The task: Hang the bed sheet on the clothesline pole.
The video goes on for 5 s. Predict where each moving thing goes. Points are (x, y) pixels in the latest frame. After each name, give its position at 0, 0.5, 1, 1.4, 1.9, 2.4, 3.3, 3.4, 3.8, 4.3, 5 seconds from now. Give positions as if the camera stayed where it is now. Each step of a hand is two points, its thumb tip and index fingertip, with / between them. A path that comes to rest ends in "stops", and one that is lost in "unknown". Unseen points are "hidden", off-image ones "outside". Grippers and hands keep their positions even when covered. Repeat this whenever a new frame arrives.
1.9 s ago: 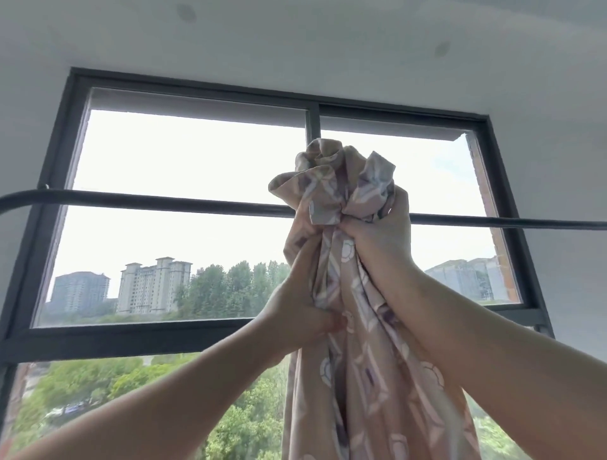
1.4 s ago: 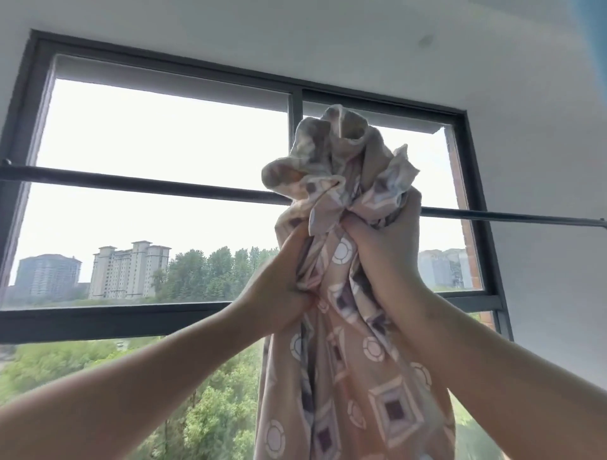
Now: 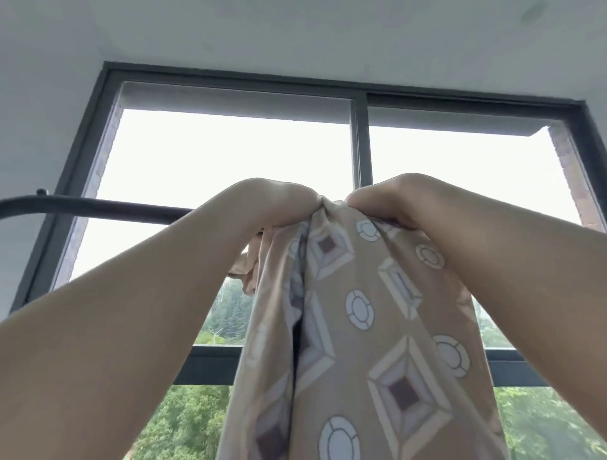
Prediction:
beige patterned bed sheet: (360, 337) (354, 350) (346, 365) (389, 443) outside outside outside outside outside outside outside

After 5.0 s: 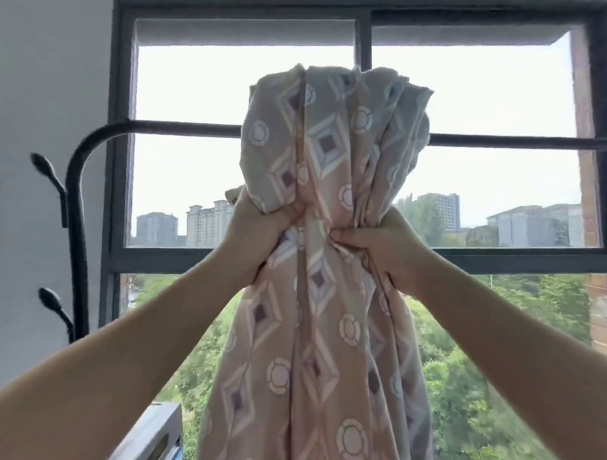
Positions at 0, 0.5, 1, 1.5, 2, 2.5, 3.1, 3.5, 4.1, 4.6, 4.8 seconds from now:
beige patterned bed sheet: (327, 275) (310, 209) (324, 215) (326, 237) (325, 263) (317, 228) (301, 227) (316, 225) (346, 226) (353, 228) (352, 227)
left hand: (304, 206)/(298, 190) (296, 68)/(295, 51) (264, 132)/(260, 144) (277, 102)/(262, 131) (315, 198)/(278, 184) (285, 73)/(273, 68) (268, 103)/(269, 111) (298, 99)/(290, 112) (284, 105)/(283, 118) (381, 119)/(365, 117) (371, 114)/(358, 124)
right hand: (329, 237)/(325, 209) (332, 93)/(338, 74) (343, 135)/(346, 150) (364, 113)/(368, 121) (343, 213)/(372, 154) (350, 78)/(355, 58) (326, 109)/(337, 116) (338, 119)/(346, 117) (440, 122)/(451, 128) (435, 118)/(430, 127) (479, 121)/(473, 130)

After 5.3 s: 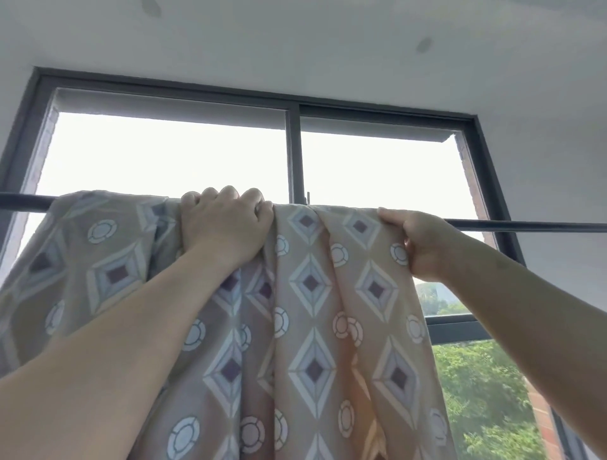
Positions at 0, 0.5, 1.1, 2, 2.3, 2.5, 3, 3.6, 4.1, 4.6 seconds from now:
beige patterned bed sheet: (270, 332) (288, 325) (292, 314) (414, 307) (445, 306) (444, 303) (460, 300) (514, 291) (548, 289) (555, 288)
left hand: (261, 194)/(254, 206) (258, 186)/(256, 204) (287, 179)/(265, 213) (440, 205)/(425, 220) (478, 209)/(465, 230) (482, 207)/(460, 222) (498, 215)/(478, 227) (551, 219)/(534, 234) (589, 223)/(573, 235) (578, 221)/(583, 231)
right hand: (370, 213)/(360, 223) (396, 202)/(410, 209) (411, 201)/(413, 205) (509, 212)/(512, 217) (556, 217)/(553, 220) (554, 215)/(554, 220) (539, 222)/(527, 231) (582, 221)/(576, 234) outside outside

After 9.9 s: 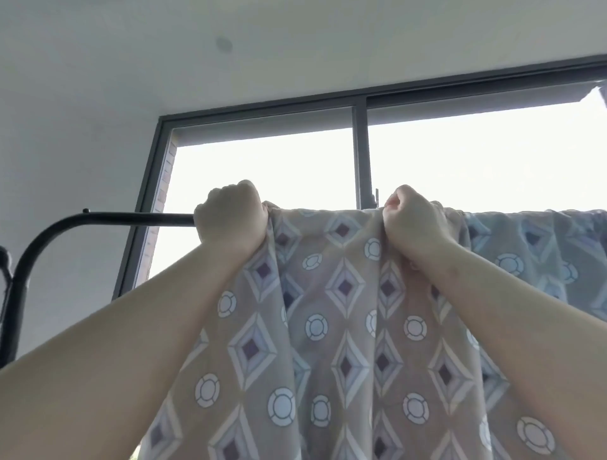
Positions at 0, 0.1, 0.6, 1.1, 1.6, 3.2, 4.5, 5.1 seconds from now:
beige patterned bed sheet: (379, 337) (381, 333) (388, 324) (376, 331) (370, 330) (388, 323) (415, 319) (424, 315)
left hand: (252, 194)/(246, 198) (255, 194)/(248, 196) (231, 162)/(223, 169) (243, 197)/(238, 219) (267, 191)/(269, 208) (254, 199)/(262, 207) (338, 183)/(323, 183) (347, 197)/(337, 205)
right hand: (394, 202)/(383, 206) (356, 192)/(345, 195) (411, 205)/(392, 205) (328, 197)/(330, 209) (365, 190)/(364, 200) (365, 198)/(356, 212) (312, 203)/(336, 202) (362, 172)/(363, 197)

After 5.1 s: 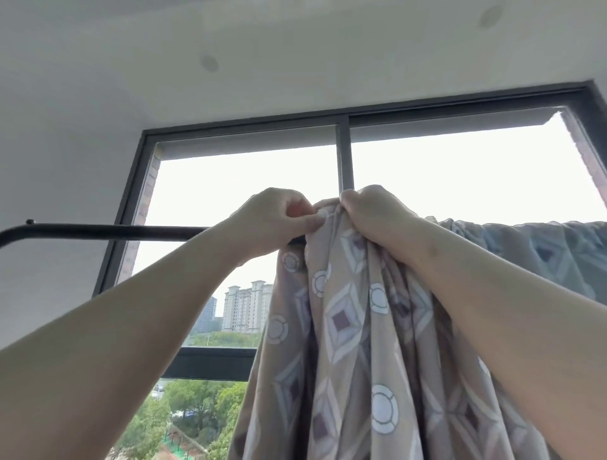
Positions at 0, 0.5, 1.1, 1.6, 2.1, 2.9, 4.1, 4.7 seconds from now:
beige patterned bed sheet: (408, 337) (420, 346) (398, 350) (392, 352) (395, 349) (391, 347) (398, 354) (323, 343)
left hand: (330, 218)/(320, 226) (280, 215)/(290, 218) (257, 203)/(240, 215) (244, 210)/(238, 220) (243, 208)/(243, 218) (212, 198)/(220, 206) (300, 227)/(309, 222) (197, 213)/(201, 221)
right hand: (345, 193)/(346, 218) (371, 217)/(357, 217) (327, 216)/(326, 219) (374, 215)/(362, 199) (352, 219)/(345, 232) (350, 218)/(350, 231) (349, 222)/(340, 236) (306, 214)/(301, 219)

